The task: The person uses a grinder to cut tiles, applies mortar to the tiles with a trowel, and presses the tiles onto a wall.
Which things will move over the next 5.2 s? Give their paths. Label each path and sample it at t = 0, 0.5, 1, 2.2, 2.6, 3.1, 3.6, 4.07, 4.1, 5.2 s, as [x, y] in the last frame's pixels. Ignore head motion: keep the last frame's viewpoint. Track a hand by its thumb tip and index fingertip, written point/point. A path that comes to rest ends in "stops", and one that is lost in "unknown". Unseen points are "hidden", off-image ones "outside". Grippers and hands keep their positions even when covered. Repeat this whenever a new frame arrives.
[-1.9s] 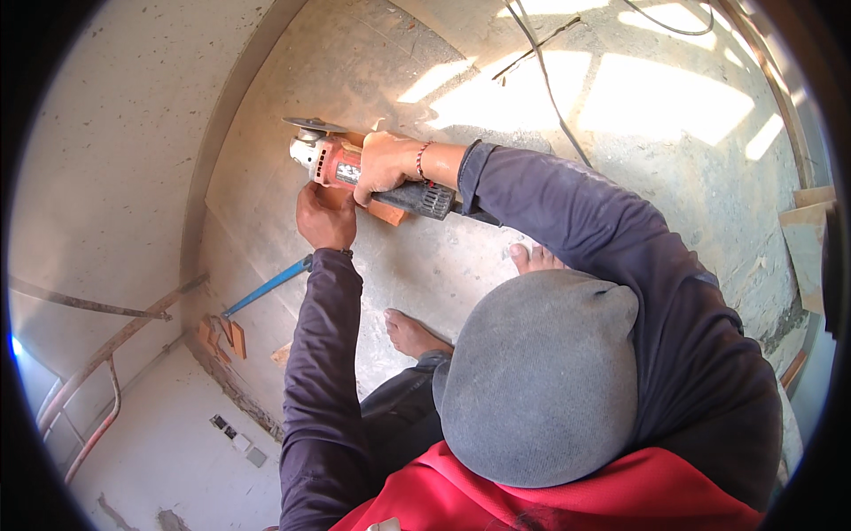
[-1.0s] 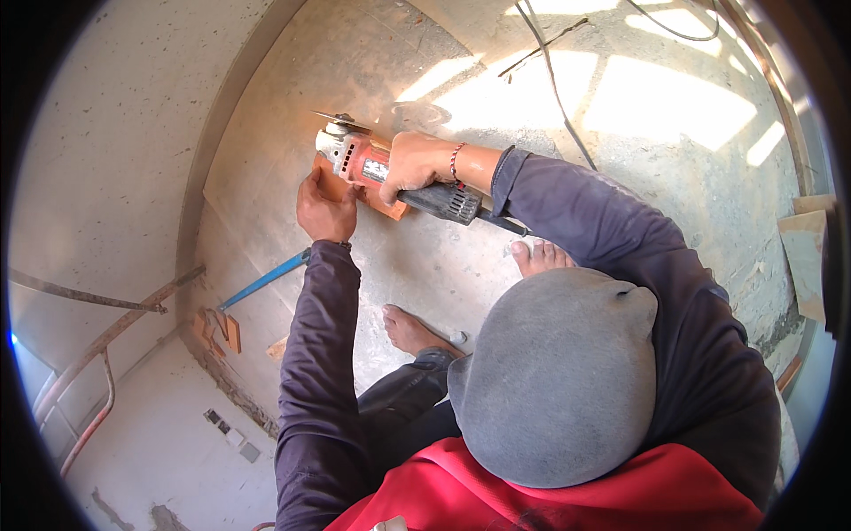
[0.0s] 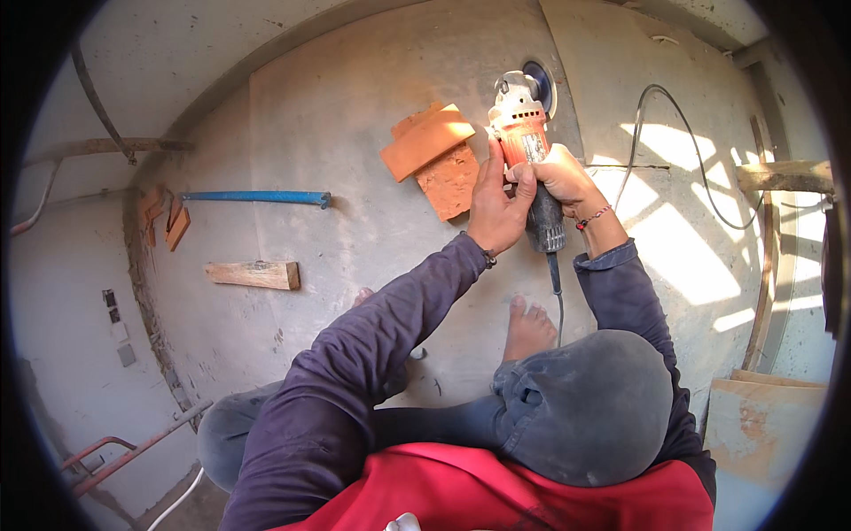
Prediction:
red angle grinder: [529, 153] [540, 154] [541, 105] [548, 119] [517, 81] hidden hidden hidden hidden hidden
cut terracotta tile: [427, 142] [427, 142] [436, 131] [225, 280] [250, 367] [451, 451] [461, 501] outside outside [229, 473]
left hand: [536, 175]/[491, 139] [549, 186]/[522, 155] [450, 157]/[412, 120] [246, 270]/[259, 247] [270, 354]/[273, 361] [448, 429]/[480, 424] [451, 470]/[492, 462] outside outside outside
right hand: [514, 172]/[510, 168] [527, 173]/[528, 171] [532, 135]/[554, 117] [557, 149]/[580, 105] [511, 154]/[534, 121] [297, 207]/[347, 169] [193, 484]/[203, 467] outside outside [224, 467]/[224, 463]

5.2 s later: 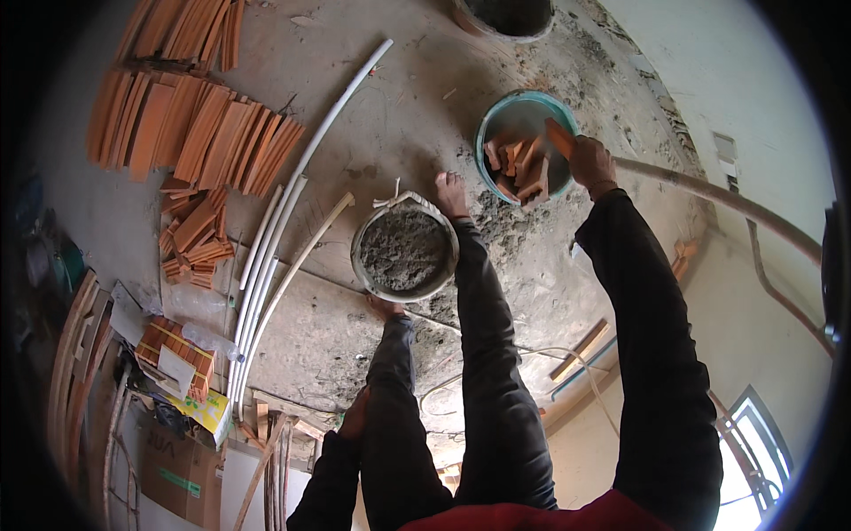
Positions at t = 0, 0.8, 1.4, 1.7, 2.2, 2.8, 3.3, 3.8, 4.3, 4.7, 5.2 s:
cut terracotta tile: [564, 142] [579, 178] [559, 138] outside outside hidden hidden hidden hidden hidden hidden
left hand: [369, 396]/[375, 384] [291, 294]/[288, 278] [190, 46]/[188, 55] outside outside unknown
right hand: [577, 151]/[575, 148] [591, 197]/[587, 187] [564, 155]/[566, 150] outside outside outside unknown

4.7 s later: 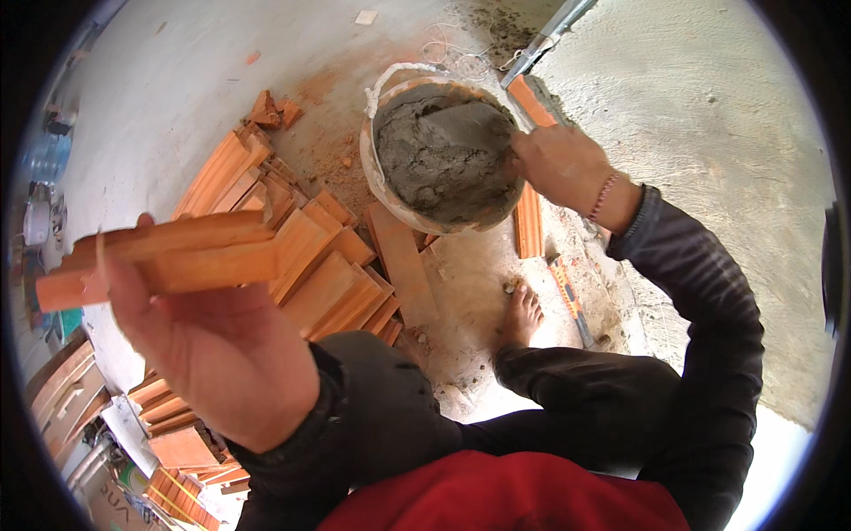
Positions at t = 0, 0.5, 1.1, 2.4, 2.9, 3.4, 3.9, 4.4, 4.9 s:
cut terracotta tile: [166, 260] [211, 338] [205, 336] [222, 335] [220, 332] [214, 333] [220, 329] [238, 328] [232, 332]
wooden-handled trowel: [495, 133] [496, 131] [503, 133] [516, 121] [481, 165] [510, 187] [553, 183] [502, 141] [476, 181]
left hand: [112, 281]/[145, 227] [156, 375]/[159, 306] [149, 371]/[153, 287] [157, 372]/[167, 283] [165, 356]/[186, 271] [160, 343]/[177, 281] [170, 327]/[187, 277] [181, 334]/[211, 270] [172, 337]/[199, 275]
right hand: [520, 162]/[532, 152] [533, 160]/[541, 155] [528, 156]/[541, 151] [541, 147]/[556, 146] [502, 165]/[533, 178] [541, 193]/[562, 216] [586, 213]/[589, 230] [536, 184]/[546, 174] [512, 182]/[533, 191]

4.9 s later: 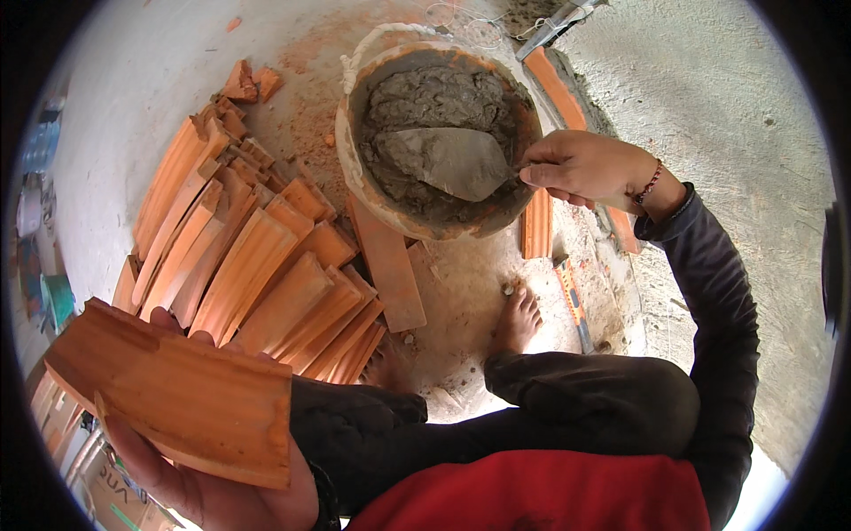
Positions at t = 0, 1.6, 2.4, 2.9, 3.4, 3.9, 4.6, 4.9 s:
cut terracotta tile: [175, 393] [190, 383] [189, 389] [191, 384] [184, 380] [189, 377] [214, 387] [225, 389]
wooden-handled trowel: [479, 170] [602, 159] [607, 166] [600, 185] [570, 148] [601, 191] [612, 192] [596, 214]
left hand: [115, 418]/[137, 323] [121, 393]/[140, 315] [124, 392]/[156, 318] [122, 385]/[152, 316] [121, 384]/[147, 314] [120, 380]/[154, 307] [132, 394]/[161, 313] [115, 385]/[163, 319]
right hand: [522, 179]/[547, 191] [617, 174]/[622, 194] [610, 185]/[616, 209] [602, 207]/[604, 226] [575, 179]/[575, 188] [605, 226]/[610, 233] [630, 217]/[632, 226] [612, 235]/[615, 253]

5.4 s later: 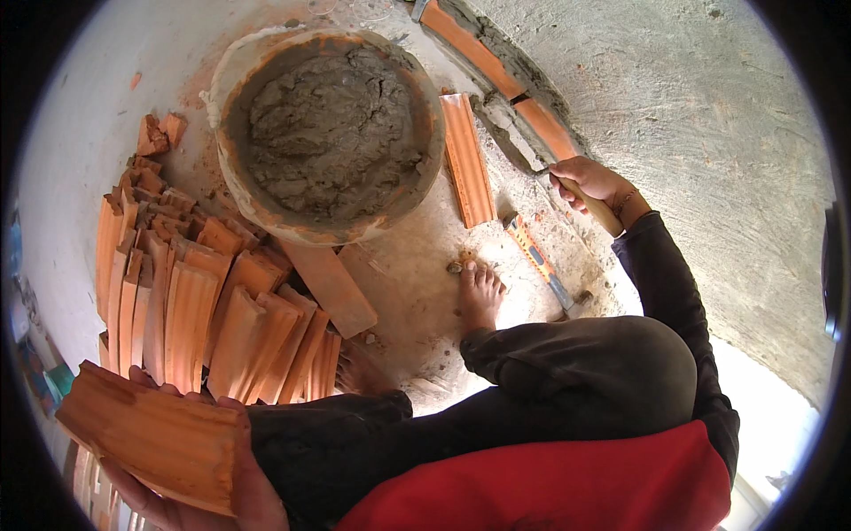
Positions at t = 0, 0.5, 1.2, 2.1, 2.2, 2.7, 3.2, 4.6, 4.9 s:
cut terracotta tile: [154, 437] [158, 439] [165, 445] [157, 465] [158, 475] [156, 484] [146, 478] [153, 477] [154, 473]
wooden-handled trowel: [527, 162] [522, 148] [532, 114] [552, 182] [569, 156] [539, 150] [516, 146] [403, 48] [367, 86]
left hand: [104, 450]/[110, 387] [87, 453]/[90, 418] [109, 463]/[118, 390] [107, 480]/[117, 398] [106, 496]/[110, 411] [114, 500]/[116, 423] [109, 490]/[106, 433] [107, 490]/[110, 406] [110, 498]/[108, 408]
right hand: [553, 167]/[563, 189] [538, 157]/[550, 180] [550, 169]/[555, 169] [582, 206]/[577, 192] [608, 185]/[603, 169] [542, 186]/[544, 184] [530, 170]/[534, 179] [487, 87]/[475, 66] [441, 102]/[429, 87]

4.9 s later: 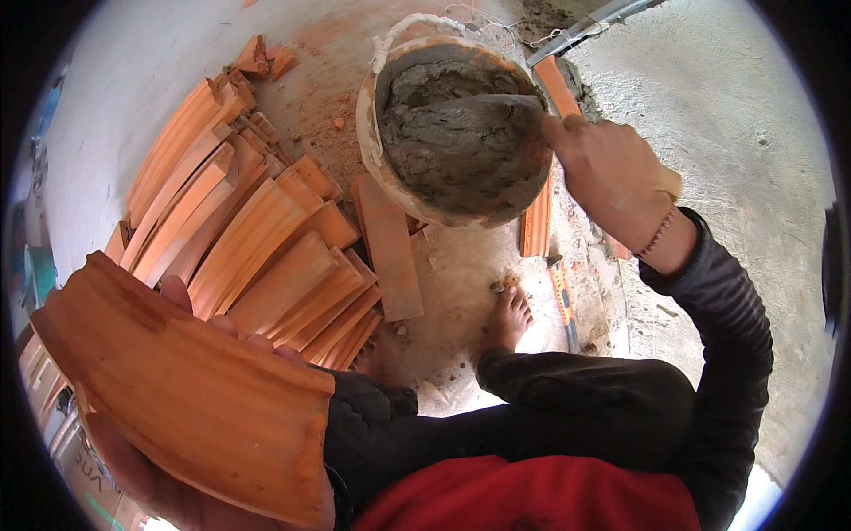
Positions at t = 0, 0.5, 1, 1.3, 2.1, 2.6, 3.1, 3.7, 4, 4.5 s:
cut terracotta tile: [186, 392] [198, 379] [201, 374] [206, 369] [192, 349] [207, 344] [201, 343] [210, 331] [212, 333] [217, 345]
wooden-handled trowel: [516, 109] [524, 115] [499, 143] [496, 163] [595, 148] [602, 160] [589, 154] [576, 134] [580, 125] [590, 120]
left hand: [96, 409]/[141, 283] [102, 391]/[153, 273] [107, 392]/[155, 271] [109, 383]/[161, 264] [118, 353]/[156, 263] [129, 339]/[176, 251] [130, 350]/[138, 269] [131, 332]/[183, 242] [137, 323]/[186, 247] [134, 342]/[183, 251]
right hand: [569, 147]/[561, 131] [571, 144]/[584, 142] [537, 162]/[549, 158] [536, 178]/[552, 188] [609, 162]/[612, 180] [604, 166]/[600, 184] [595, 181]/[601, 194] [593, 143]/[598, 162] [590, 144]/[590, 166] [594, 136]/[603, 165]

